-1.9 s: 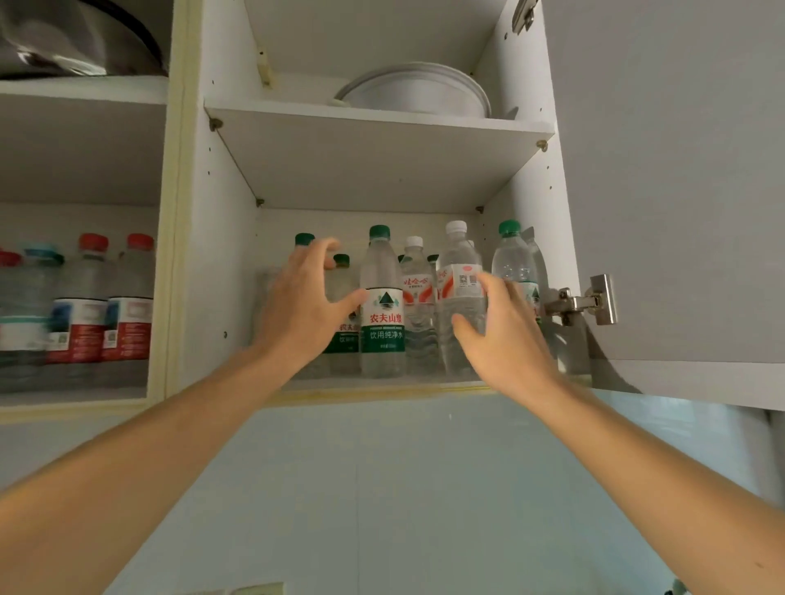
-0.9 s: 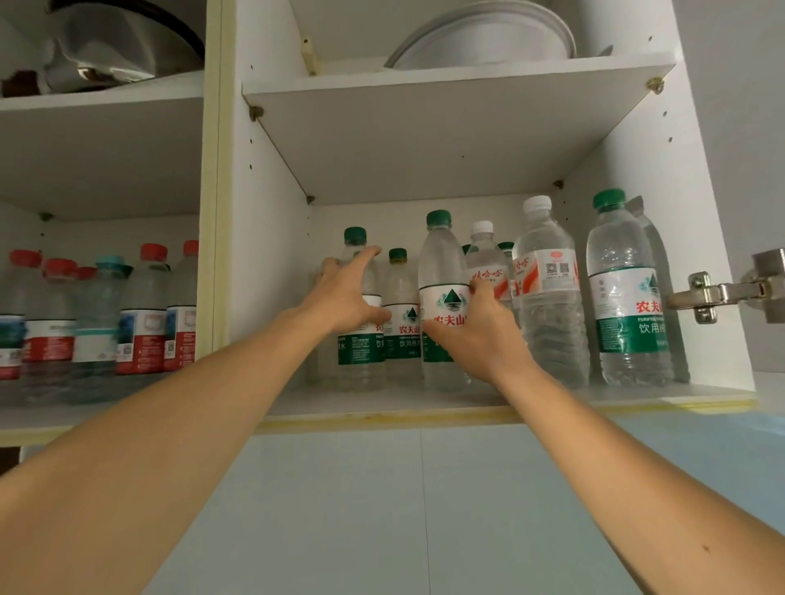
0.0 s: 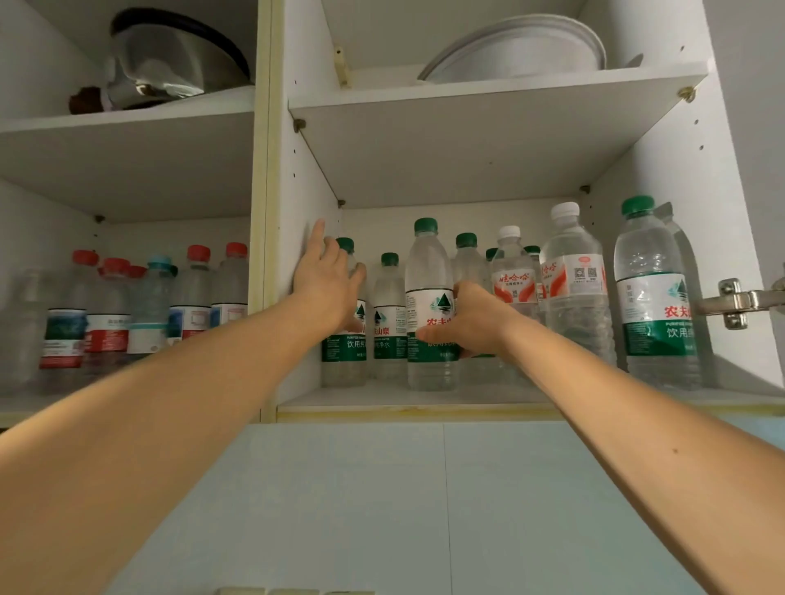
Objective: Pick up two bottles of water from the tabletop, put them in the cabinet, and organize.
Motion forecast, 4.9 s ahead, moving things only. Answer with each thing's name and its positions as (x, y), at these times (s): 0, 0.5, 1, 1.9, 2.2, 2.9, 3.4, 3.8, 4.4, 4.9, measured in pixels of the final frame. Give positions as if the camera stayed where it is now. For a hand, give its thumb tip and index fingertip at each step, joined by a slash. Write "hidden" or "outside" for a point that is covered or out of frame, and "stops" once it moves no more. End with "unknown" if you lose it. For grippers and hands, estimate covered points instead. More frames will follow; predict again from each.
green-capped water bottle: (432, 307) (398, 313) (386, 315) stops
green-capped water bottle: (472, 303) (472, 303) (472, 303) (472, 303) (471, 310) (439, 312) (429, 312) stops
white-capped bottle with red label: (515, 303) (515, 303) (515, 303) (515, 303) (515, 303) (507, 309) (483, 309) (469, 311) stops
left hand: (368, 322)/(361, 255) (359, 338)/(357, 255) (361, 341)/(360, 255) (490, 290)/(438, 246) (497, 323)/(454, 249) (472, 336)/(449, 243) (457, 340)/(439, 252) (451, 339)/(434, 253) (466, 322)/(435, 254) (572, 292)/(531, 246)
right hand: (417, 336)/(430, 317) (389, 335)/(409, 323) (381, 338)/(392, 326) (553, 300)/(556, 242) (572, 321)/(563, 244) (493, 325)/(526, 267) (465, 336)/(480, 323) (452, 336)/(465, 324) (491, 302)/(490, 295) (622, 328)/(637, 267)

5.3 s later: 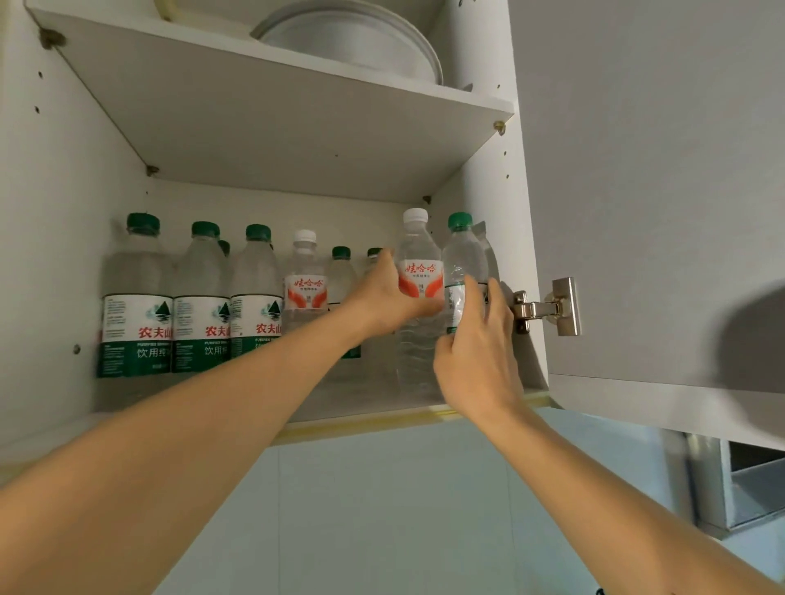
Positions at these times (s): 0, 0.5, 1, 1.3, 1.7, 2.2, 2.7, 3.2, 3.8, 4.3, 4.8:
white-capped bottle with red label: (420, 301) (366, 304) (356, 308) stops
clear white-capped bottle without label: hidden (416, 309) (416, 309) (416, 309) (416, 309) (414, 309) (392, 311) stops
green-capped water bottle: (467, 301) (461, 303) (461, 301) (462, 301) (462, 301) (461, 301) (456, 301) (442, 306) (432, 310) stops
left hand: (446, 304)/(409, 262) (386, 312)/(381, 216) (379, 312)/(377, 249) (370, 310)/(374, 254) (373, 256)/(367, 209) (429, 295)/(408, 220) (412, 285)/(402, 241) (412, 294)/(402, 244) (415, 302)/(401, 246) (337, 228)/(312, 198) (303, 243)/(305, 231)
right hand: (448, 335)/(468, 273) (451, 344)/(460, 282) (450, 345)/(462, 281) (451, 345)/(459, 284) (451, 343)/(462, 282) (459, 341)/(465, 280) (449, 345)/(463, 280) (440, 343)/(460, 288) (426, 345)/(450, 290) (403, 287)/(416, 247) (341, 233)/(352, 216)

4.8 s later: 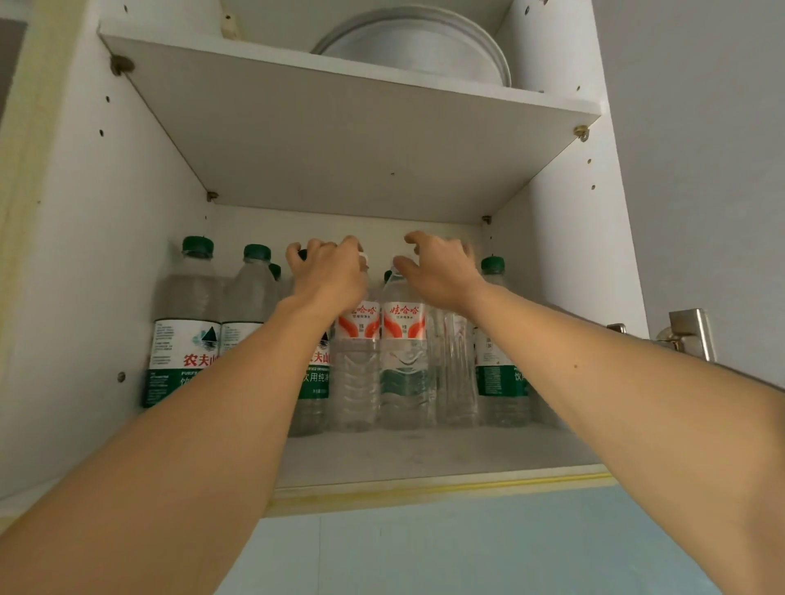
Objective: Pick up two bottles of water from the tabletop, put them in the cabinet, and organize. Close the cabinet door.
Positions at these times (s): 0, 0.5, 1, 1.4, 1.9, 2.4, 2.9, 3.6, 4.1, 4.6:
gray cabinet door: (711, 184) (711, 184) (711, 184) (711, 184) (711, 184) (711, 184) outside hidden outside (362, 35)
left hand: (355, 267)/(357, 254) (354, 251)/(359, 245) (361, 247)/(358, 247) (405, 212)/(408, 207) outside/(773, 67) unknown
right hand: (396, 256)/(406, 238) (394, 252)/(397, 258) (393, 251)/(400, 258) (472, 266)/(465, 245) unknown

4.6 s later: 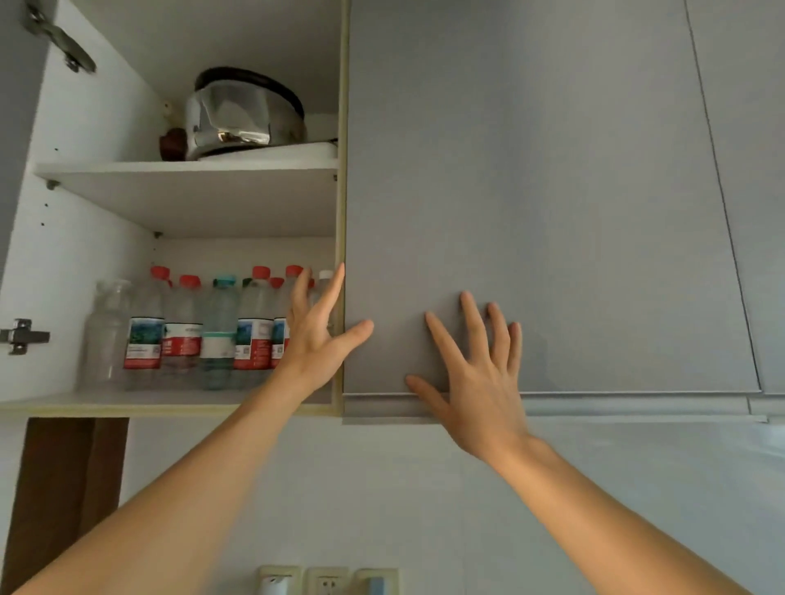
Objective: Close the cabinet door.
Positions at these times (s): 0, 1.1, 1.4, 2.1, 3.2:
gray cabinet door: (17, 123) (17, 123) outside outside (178, 189)
left hand: (374, 320)/(341, 262) outside unknown
right hand: (414, 377)/(435, 319) outside unknown

